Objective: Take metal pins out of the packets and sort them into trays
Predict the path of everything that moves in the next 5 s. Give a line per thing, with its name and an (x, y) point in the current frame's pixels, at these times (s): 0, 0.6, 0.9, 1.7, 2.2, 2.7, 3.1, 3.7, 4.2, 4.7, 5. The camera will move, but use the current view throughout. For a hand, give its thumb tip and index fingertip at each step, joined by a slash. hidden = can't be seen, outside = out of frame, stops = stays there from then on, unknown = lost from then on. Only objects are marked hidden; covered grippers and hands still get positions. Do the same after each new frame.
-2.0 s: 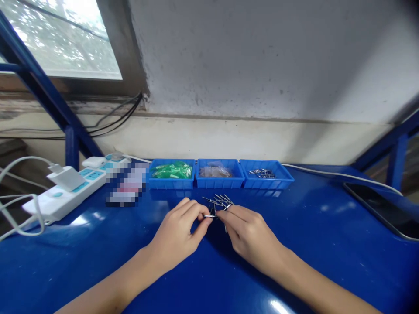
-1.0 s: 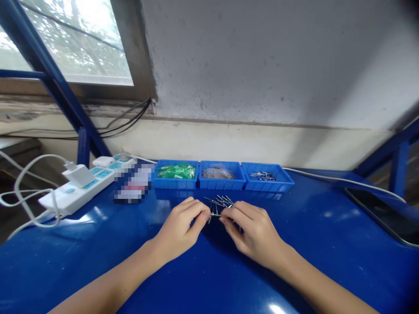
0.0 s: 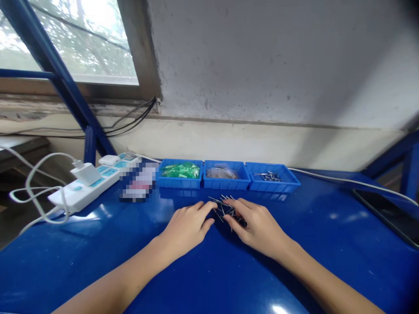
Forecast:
silver metal pin: (217, 216) (221, 217) (219, 218) (221, 223) (221, 216) (218, 218) (223, 215) (220, 209) (230, 206) hidden hidden
left hand: (210, 219)/(215, 211) (215, 218)/(217, 221) (214, 220)/(215, 221) (216, 221)/(214, 225) (214, 214)/(215, 219) (213, 212)/(210, 227) (213, 213)/(216, 213) (213, 211)/(216, 208) (211, 210)/(213, 213) (206, 210)/(209, 213) (213, 212)/(216, 216)
right hand: (229, 216)/(223, 203) (228, 218)/(224, 220) (229, 220)/(226, 223) (232, 225)/(231, 234) (230, 219)/(228, 223) (229, 221)/(227, 227) (235, 216)/(236, 226) (234, 213)/(231, 216) (246, 207)/(245, 208) (249, 195)/(248, 188) (227, 218)/(226, 219)

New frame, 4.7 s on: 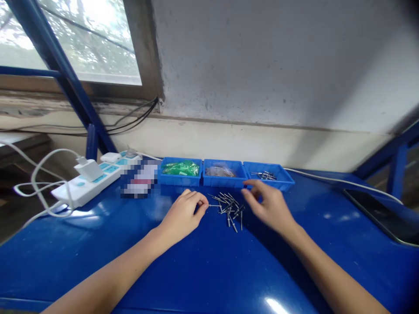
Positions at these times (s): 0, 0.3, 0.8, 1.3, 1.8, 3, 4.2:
left hand: (205, 205)/(207, 209) (211, 207)/(214, 211) (212, 210)/(213, 211) (213, 210)/(216, 208) (212, 208)/(215, 216) (214, 205)/(216, 206) (214, 204)/(215, 211)
right hand: (246, 192)/(245, 185) (225, 212)/(223, 213) (226, 211)/(225, 212) (228, 211)/(226, 212) (232, 209)/(229, 209) (231, 207)/(228, 209) (230, 211)/(228, 210)

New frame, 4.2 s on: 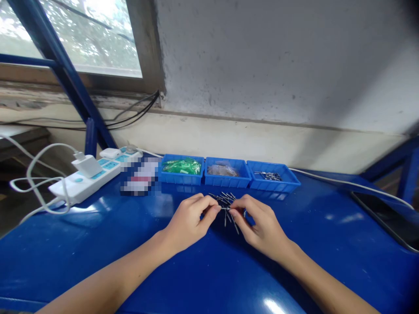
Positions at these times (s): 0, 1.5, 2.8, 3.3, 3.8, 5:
silver metal pin: hidden (203, 252) (203, 252) (203, 252) (203, 252) (208, 244)
silver metal pin: hidden hidden (215, 204) (216, 212) (218, 212) (266, 171)
left hand: (217, 206)/(218, 213) (214, 217)/(215, 220) (210, 197)/(213, 199) (209, 207)/(208, 217) (211, 211)/(212, 213) (215, 244)/(206, 239)
right hand: (234, 213)/(232, 212) (231, 214)/(221, 207) (162, 311)/(162, 307) (224, 216)/(220, 214) (225, 214)/(223, 215) (267, 176)/(272, 169)

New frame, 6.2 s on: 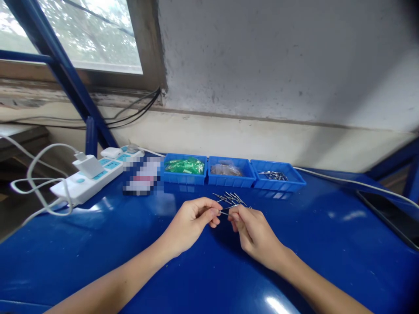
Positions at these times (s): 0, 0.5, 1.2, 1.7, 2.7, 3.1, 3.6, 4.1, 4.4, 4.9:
pile of silver metal pins: (230, 201) (230, 201) (230, 201) (230, 201) (230, 201) (230, 201) (230, 201) (230, 201) (230, 201) (241, 210)
left hand: (218, 209)/(221, 211) (216, 205)/(213, 220) (216, 210)/(217, 223) (216, 208)/(216, 224) (214, 207)/(215, 212) (216, 210)/(216, 219) (217, 210)/(218, 216) (217, 212)/(220, 214) (216, 211)/(219, 215) (252, 231)/(250, 202)
right hand: (235, 217)/(231, 224) (226, 223)/(226, 222) (232, 218)/(229, 217) (233, 216)/(230, 217) (231, 211)/(228, 211) (229, 217)/(228, 212) (231, 217)/(230, 216) (233, 211)/(231, 216) (238, 207)/(236, 209) (270, 176)/(276, 162)

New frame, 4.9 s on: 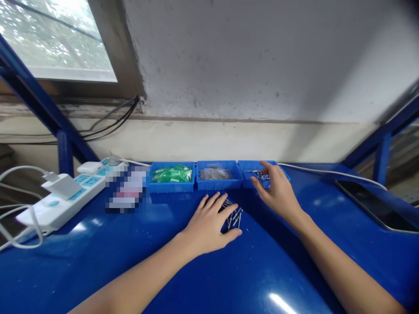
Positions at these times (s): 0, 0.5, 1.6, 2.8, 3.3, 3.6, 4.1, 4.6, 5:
pile of silver metal pins: (231, 214) (230, 216) (220, 216) (214, 211) stops
silver metal pin: hidden hidden hidden (218, 213) (218, 214) (221, 215) (223, 215) (278, 149) (252, 171)
left hand: (242, 235)/(239, 205) (244, 242)/(245, 212) (215, 221)/(224, 207) (214, 214)/(217, 216) (216, 217)/(217, 220) (212, 213)/(213, 223) (213, 214)/(213, 223) (189, 202)/(198, 198) (194, 214)/(195, 221)
right hand: (255, 178)/(260, 163) (244, 189)/(244, 174) unknown

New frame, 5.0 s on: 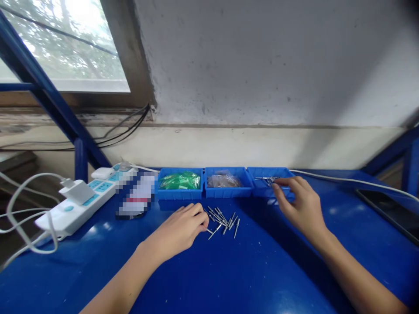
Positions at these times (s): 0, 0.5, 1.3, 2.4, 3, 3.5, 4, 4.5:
silver metal pin: (209, 230) (224, 230) (228, 231) (225, 230) (230, 232) (234, 232) hidden hidden
left hand: (203, 223)/(204, 231) (218, 226)/(223, 231) (219, 226)/(219, 241) (218, 223)/(220, 227) (221, 227)/(223, 234) (223, 226)/(224, 233) (215, 226)/(218, 234) (222, 227)/(225, 230)
right hand: (275, 188)/(274, 185) (231, 231)/(226, 232) (237, 235)/(232, 235) (236, 230)/(233, 237) (238, 233)/(235, 238) (245, 233)/(245, 244) (247, 215)/(246, 208) (239, 230)/(236, 231)

